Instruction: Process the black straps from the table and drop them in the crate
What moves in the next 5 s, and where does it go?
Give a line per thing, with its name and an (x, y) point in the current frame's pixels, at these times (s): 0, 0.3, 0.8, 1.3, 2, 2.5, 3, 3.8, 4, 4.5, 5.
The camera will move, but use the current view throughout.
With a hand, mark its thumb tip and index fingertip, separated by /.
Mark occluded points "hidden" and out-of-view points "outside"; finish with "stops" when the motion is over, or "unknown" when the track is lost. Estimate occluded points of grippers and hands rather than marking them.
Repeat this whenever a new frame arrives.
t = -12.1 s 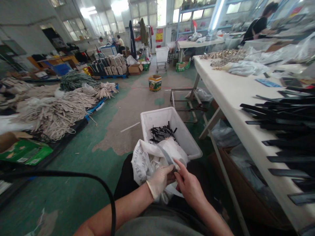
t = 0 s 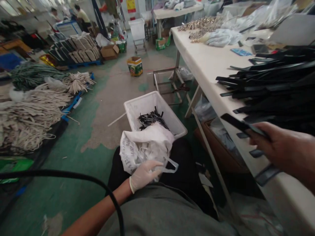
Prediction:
black strap: (239, 125) (176, 130) (148, 158) (156, 138) (156, 127) (161, 120) (162, 119) (161, 142) (162, 140) (157, 142) (152, 134)
small bunch of black straps: (256, 130) (187, 130) (158, 155) (163, 136) (165, 128) (170, 121) (171, 120) (171, 147) (173, 145) (172, 150) (164, 142)
clear plastic sleeve: (171, 167) (172, 165) hidden hidden (157, 151) hidden hidden (151, 132) (151, 132) (140, 126) (142, 122)
left hand: (162, 172)/(164, 165) (166, 171)/(166, 170) (142, 141)/(144, 146) (153, 146)/(158, 147) (158, 165)/(158, 170) (160, 161)/(163, 163) (163, 157)/(162, 161) (152, 126)/(154, 130) (152, 128)/(154, 131) (147, 127)/(148, 130) (151, 130)/(154, 134)
right hand: (235, 137)/(242, 139) (179, 132)/(182, 143) (151, 159)/(148, 160) (154, 138)/(153, 141) (156, 128)/(155, 131) (162, 122)/(161, 125) (164, 120)/(162, 123) (165, 144)/(167, 151) (167, 143)/(168, 150) (162, 147)/(163, 154) (159, 142)/(160, 150)

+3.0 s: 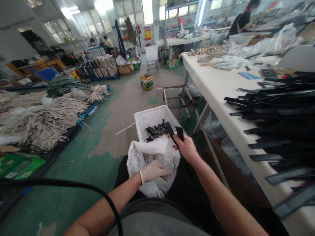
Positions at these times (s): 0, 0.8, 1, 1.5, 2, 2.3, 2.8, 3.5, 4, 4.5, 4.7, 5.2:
black strap: (171, 133) (169, 155) (171, 154) (165, 155) (161, 147) (161, 155) (162, 156) (165, 165) (167, 161) (151, 159) (157, 167) (176, 172)
small bunch of black straps: (181, 134) (180, 162) (182, 160) (180, 165) (172, 156) (172, 163) (170, 161) (175, 167) (177, 169) (198, 181) (196, 150) (185, 160)
clear plastic sleeve: hidden (161, 144) (160, 145) (150, 138) (152, 134) (150, 141) (158, 148) (157, 151) (160, 153) (152, 170) (155, 186) (177, 180)
left hand: (171, 171)/(169, 176) (162, 138)/(163, 142) (162, 141)/(163, 144) (157, 139)/(157, 142) (161, 143)/(163, 147) (158, 145)/(160, 148) (163, 154)/(165, 159) (163, 157)/(166, 158) (161, 156)/(167, 160) (150, 136)/(153, 134) (163, 159)/(168, 158) (178, 173)/(180, 175)
right hand: (173, 135)/(172, 137) (174, 158)/(175, 166) (175, 157)/(176, 165) (171, 161)/(170, 169) (168, 155)/(168, 164) (167, 160)/(167, 168) (166, 162)/(166, 171) (172, 165)/(169, 156) (174, 169)/(167, 166) (190, 175)/(183, 180) (189, 150)/(180, 148) (178, 156)/(172, 158)

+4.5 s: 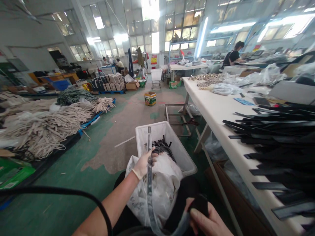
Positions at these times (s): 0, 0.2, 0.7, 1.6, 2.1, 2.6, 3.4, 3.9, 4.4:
black strap: (150, 177) (156, 187) (176, 193) (168, 149) hidden hidden hidden hidden hidden
small bunch of black straps: (199, 206) (196, 170) (185, 181) (199, 177) (193, 202) (172, 180) (172, 165) stops
clear plastic sleeve: (150, 190) (153, 210) (177, 203) (171, 152) hidden hidden hidden hidden hidden
clear plastic sleeve: hidden hidden hidden hidden hidden (168, 163) (163, 185) (164, 181) (165, 182)
left hand: (151, 152)/(154, 150) (163, 178)/(168, 177) (178, 196)/(180, 198) (157, 142)/(157, 144) (147, 179)/(146, 181) (157, 155)/(156, 158) (168, 182)/(165, 182) (168, 192)/(162, 190) (170, 183)/(169, 186)
right hand: (190, 198)/(183, 204) (189, 170)/(180, 167) (178, 175)/(172, 177) (195, 175)/(192, 168) (187, 200)/(184, 195) (161, 183)/(156, 175) (164, 164)/(161, 167) (167, 164)/(164, 166) (166, 164)/(165, 167)

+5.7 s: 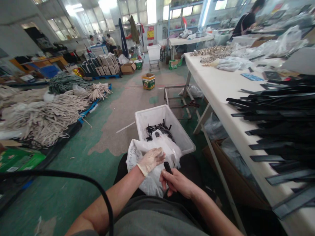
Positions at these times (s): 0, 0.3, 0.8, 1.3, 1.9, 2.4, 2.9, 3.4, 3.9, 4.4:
small bunch of black straps: (168, 171) (167, 167) (171, 164) (168, 162) (171, 170) (173, 170) (173, 167) (174, 166) (170, 161) (166, 154)
clear plastic sleeve: (164, 156) (165, 157) (166, 158) (155, 150) (153, 152) (155, 150) (155, 151) (156, 149) (158, 150) (155, 141)
left hand: (163, 148)/(161, 151) (168, 152)/(165, 155) (166, 156)/(166, 160) (156, 146)/(156, 147) (156, 147)/(156, 149) (154, 146)/(155, 148) (156, 147)/(154, 149) (154, 146)/(153, 149) (162, 152)/(162, 155) (161, 148)/(162, 151)
right hand: (161, 170)/(161, 182) (160, 166)/(159, 177) (162, 165)/(162, 177) (172, 172)/(171, 176) (170, 176)/(172, 179) (171, 176)/(174, 179) (172, 173)/(174, 176) (173, 174)/(174, 177) (168, 167)/(169, 169) (166, 162)/(166, 169)

